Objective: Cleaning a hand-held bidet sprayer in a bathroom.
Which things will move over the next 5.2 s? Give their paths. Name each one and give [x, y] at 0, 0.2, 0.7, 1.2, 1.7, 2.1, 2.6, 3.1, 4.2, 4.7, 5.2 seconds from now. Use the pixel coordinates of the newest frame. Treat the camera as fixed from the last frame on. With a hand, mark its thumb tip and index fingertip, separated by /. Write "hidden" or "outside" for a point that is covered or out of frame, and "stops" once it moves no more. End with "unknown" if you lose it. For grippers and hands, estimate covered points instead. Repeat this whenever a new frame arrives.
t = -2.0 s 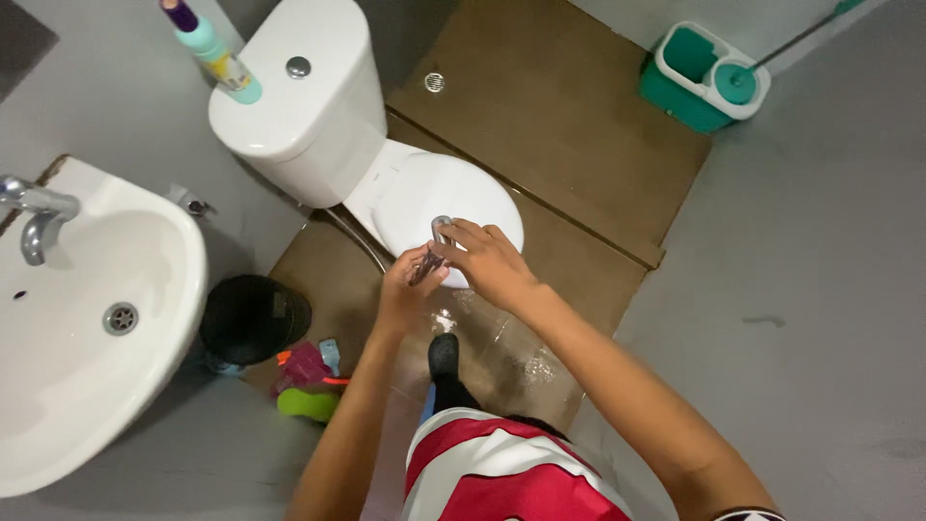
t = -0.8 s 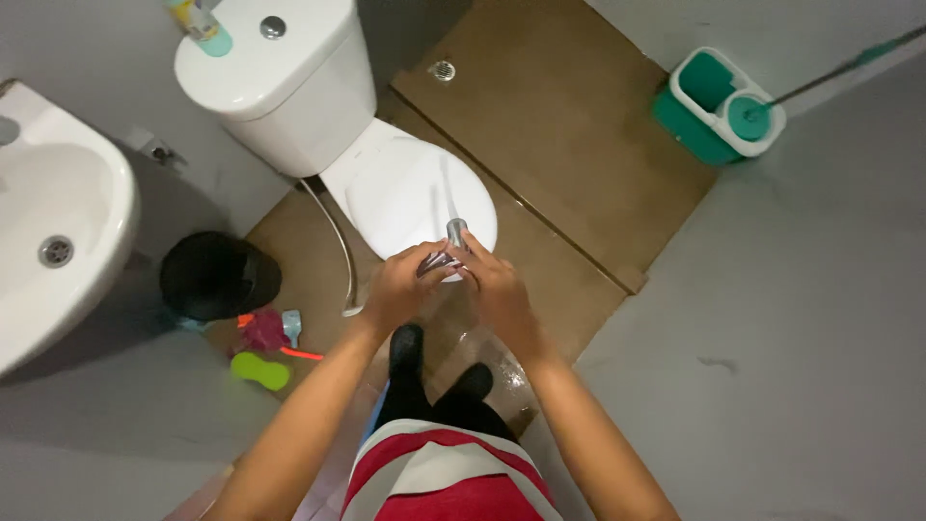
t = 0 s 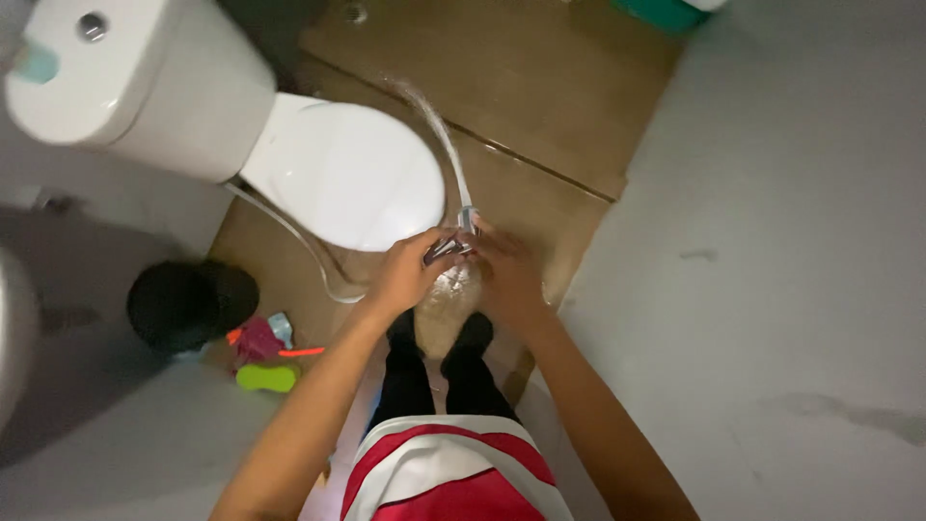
chrome hand-held bidet sprayer: [457, 240] [511, 250] [577, 274] [475, 245] [352, 266] [275, 267] [175, 255] [182, 260] [181, 298] [142, 359] [122, 370]
left hand: [457, 260]/[453, 233] [508, 270]/[508, 254] [574, 292]/[570, 269] [471, 265]/[472, 239] [357, 288]/[350, 257] [293, 288]/[279, 253] [195, 274]/[192, 249] [197, 277]/[189, 256] [193, 305]/[151, 310] [160, 373]/[115, 376] [154, 381]/[110, 376]
right hand: [475, 259]/[460, 231] [523, 272]/[517, 245] [592, 305]/[586, 273] [489, 266]/[481, 241] [384, 277]/[357, 260] [317, 277]/[269, 263] [210, 268]/[155, 254] [206, 266]/[170, 251] [211, 301]/[170, 295] [168, 355]/[123, 364] [136, 364]/[94, 376]

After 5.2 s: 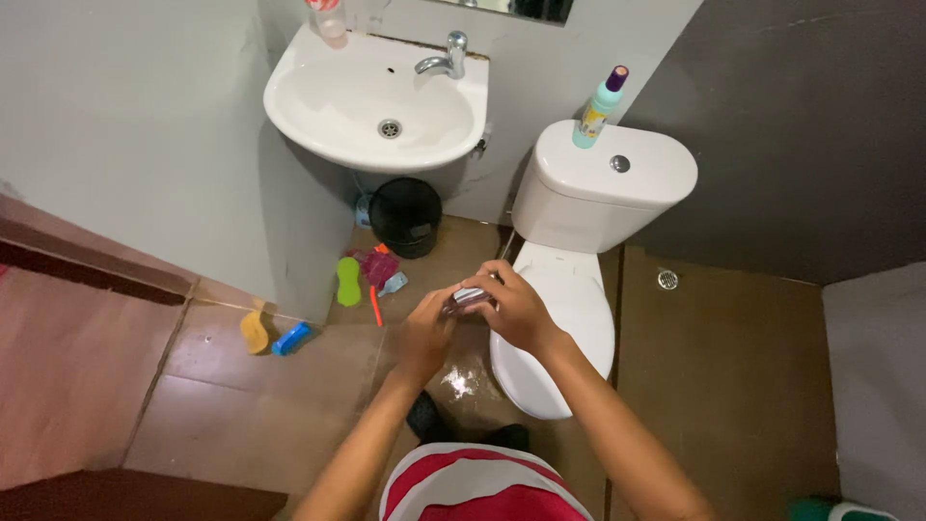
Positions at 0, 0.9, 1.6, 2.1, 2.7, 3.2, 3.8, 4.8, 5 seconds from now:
chrome hand-held bidet sprayer: [467, 297] [463, 279] [546, 284] [593, 290] [599, 278] [503, 290] [463, 284] [576, 306] [576, 319]
left hand: [456, 314]/[458, 286] [446, 291]/[446, 277] [540, 304]/[530, 292] [590, 316]/[575, 305] [595, 302]/[587, 287] [500, 306]/[498, 298] [466, 308]/[457, 295] [584, 320]/[567, 316] [584, 333]/[567, 326]
right hand: [474, 307]/[467, 286] [470, 293]/[465, 263] [564, 299]/[555, 271] [623, 304]/[609, 276] [613, 293]/[602, 265] [524, 298]/[503, 279] [477, 294]/[457, 279] [594, 301]/[573, 298] [591, 314]/[570, 315]

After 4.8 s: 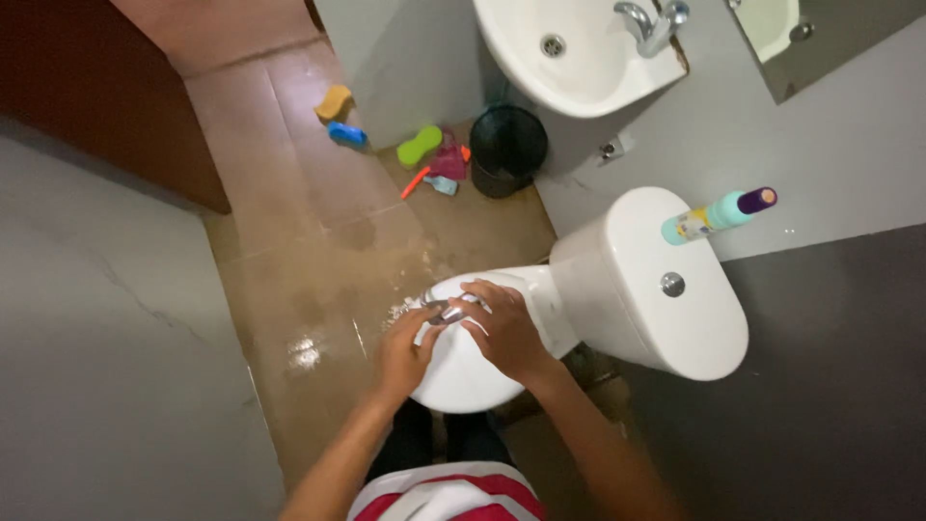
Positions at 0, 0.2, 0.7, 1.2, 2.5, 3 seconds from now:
chrome hand-held bidet sprayer: [450, 311] [436, 317] [396, 305] [410, 287] [588, 138] [598, 145]
left hand: [442, 327]/[437, 309] [428, 333]/[426, 313] [381, 323]/[381, 305] [409, 305]/[403, 290] [577, 162]/[577, 123] [589, 159]/[592, 127]
right hand: [466, 326]/[453, 301] [451, 330]/[435, 308] [407, 317]/[390, 299] [430, 297]/[412, 280] [586, 143]/[598, 124] [598, 152]/[610, 129]

